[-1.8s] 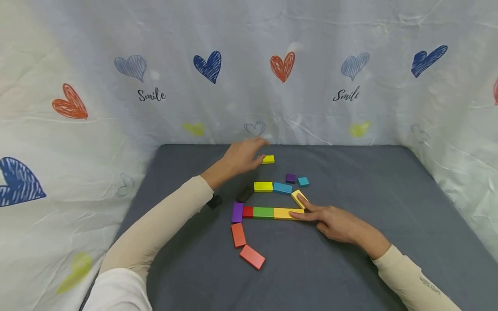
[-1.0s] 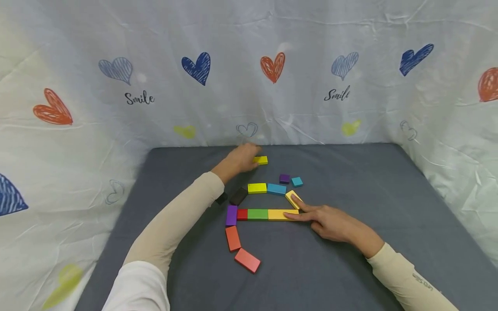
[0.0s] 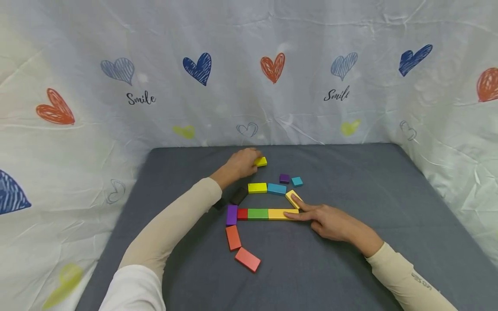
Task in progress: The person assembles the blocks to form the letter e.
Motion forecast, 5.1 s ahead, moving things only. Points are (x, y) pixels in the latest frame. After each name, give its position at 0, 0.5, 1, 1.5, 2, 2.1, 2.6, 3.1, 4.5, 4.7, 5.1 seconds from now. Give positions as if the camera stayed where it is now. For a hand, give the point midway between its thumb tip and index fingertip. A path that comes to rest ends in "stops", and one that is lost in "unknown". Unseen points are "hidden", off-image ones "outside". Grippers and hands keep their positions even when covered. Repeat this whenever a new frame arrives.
yellow rectangular block: (261, 162) (257, 169) (257, 195) (264, 228) (270, 257) (271, 260) (273, 269) stops
left hand: (258, 162) (256, 171) (256, 197) (262, 230) (269, 261) (271, 264) (273, 272) (273, 270) (273, 268) (274, 267) (279, 262)

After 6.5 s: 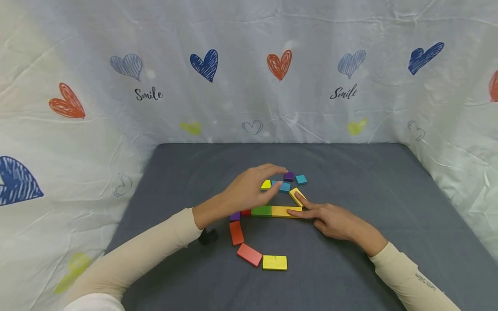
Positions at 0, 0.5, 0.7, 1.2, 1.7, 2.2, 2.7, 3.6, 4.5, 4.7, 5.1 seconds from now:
small purple square block: (289, 176) (289, 176) (289, 176) (289, 176) (290, 175) (287, 168) (281, 171) (284, 205) (297, 257) (297, 260) (295, 262)
left hand: (283, 180) (289, 173) (291, 172) (291, 173) (291, 176) (288, 170) (282, 172) (285, 209) (296, 262) (296, 264) (297, 266)

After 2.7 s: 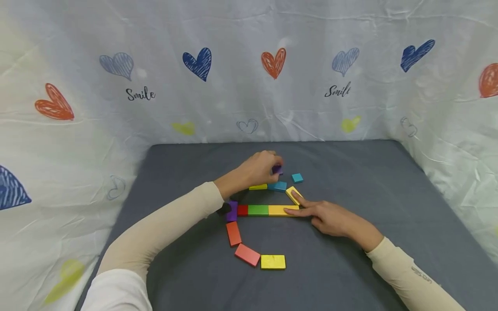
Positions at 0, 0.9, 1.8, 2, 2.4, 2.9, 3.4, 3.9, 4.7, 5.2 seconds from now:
small purple square block: (277, 170) (281, 205) (294, 256) stops
left hand: (278, 171) (282, 208) (294, 261) (294, 263) (295, 265) (294, 263) (294, 263) (295, 252) (291, 204) (289, 185)

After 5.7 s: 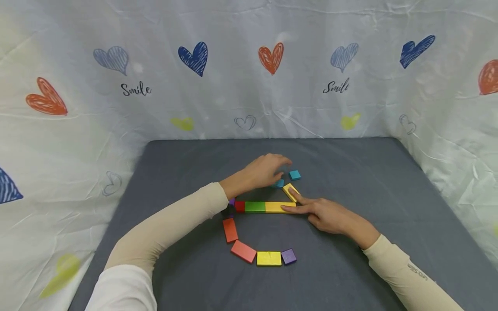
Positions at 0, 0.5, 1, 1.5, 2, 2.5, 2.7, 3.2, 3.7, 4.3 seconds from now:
small teal square block: (295, 175) (295, 175) (295, 175) (283, 168) (266, 162) (261, 159) (265, 166) (279, 190) (292, 221) (301, 240)
left hand: (286, 170) (292, 169) (294, 176) (282, 170) (265, 164) (260, 161) (264, 168) (277, 192) (291, 222) (300, 242)

